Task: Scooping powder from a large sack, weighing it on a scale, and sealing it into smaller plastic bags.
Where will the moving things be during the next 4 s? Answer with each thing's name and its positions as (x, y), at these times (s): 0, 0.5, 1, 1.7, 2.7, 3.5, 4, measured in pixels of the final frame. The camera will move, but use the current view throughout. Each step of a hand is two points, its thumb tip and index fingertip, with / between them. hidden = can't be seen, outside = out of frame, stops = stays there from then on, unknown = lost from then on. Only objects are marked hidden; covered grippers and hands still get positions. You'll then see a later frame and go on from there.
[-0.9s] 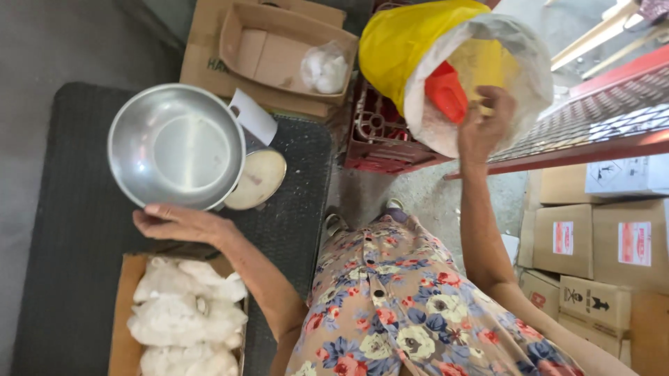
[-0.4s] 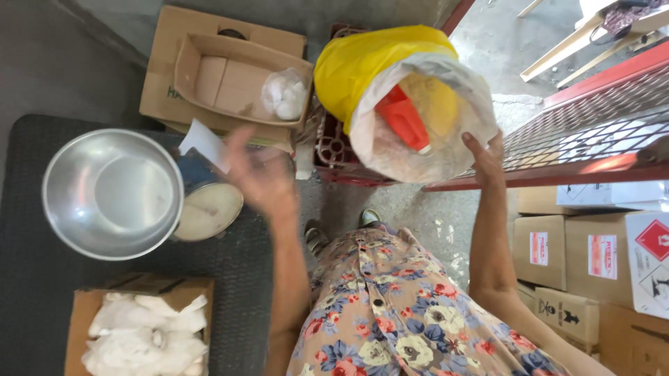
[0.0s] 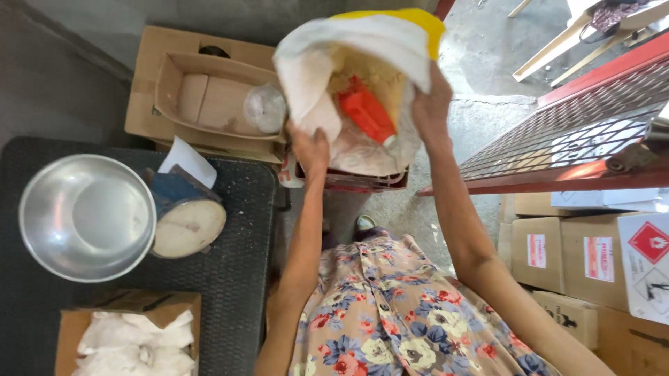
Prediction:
yellow and white sack: (361, 89) (382, 75) (386, 98) (400, 98) (377, 80) (375, 88) (379, 96)
red plastic scoop: (366, 112) (366, 112) (366, 112) (399, 126) (393, 87) (402, 98) (373, 119)
left hand: (321, 129)/(290, 116) (316, 130)/(292, 113) (362, 108)/(328, 70) (418, 51)/(427, 28) (372, 51)/(375, 34) (384, 63)/(392, 47) (383, 74)/(391, 44)
right hand: (419, 78)/(417, 58) (456, 65)/(458, 43) (429, 140)/(441, 128) (404, 128)/(405, 127) (382, 118)/(381, 95) (390, 117)/(387, 101) (366, 133)/(367, 115)

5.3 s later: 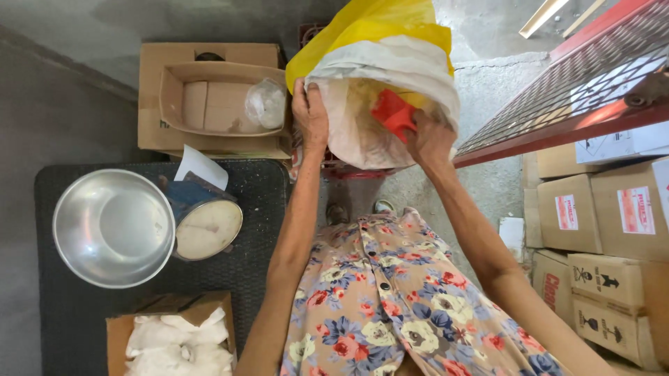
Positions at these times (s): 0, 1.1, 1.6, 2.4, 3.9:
yellow and white sack: (376, 84) (381, 81) (393, 81) (386, 85) (324, 164)
red plastic scoop: (395, 114) (397, 111) (399, 110) (406, 113) (340, 192)
left hand: (314, 85)/(314, 76) (337, 83)/(336, 83) (370, 74)/(373, 72) (392, 98)/(384, 86) (237, 290)/(234, 268)
right hand: (403, 130)/(413, 120) (402, 130)/(408, 121) (397, 129)/(396, 124) (399, 122)/(407, 106) (245, 292)/(227, 292)

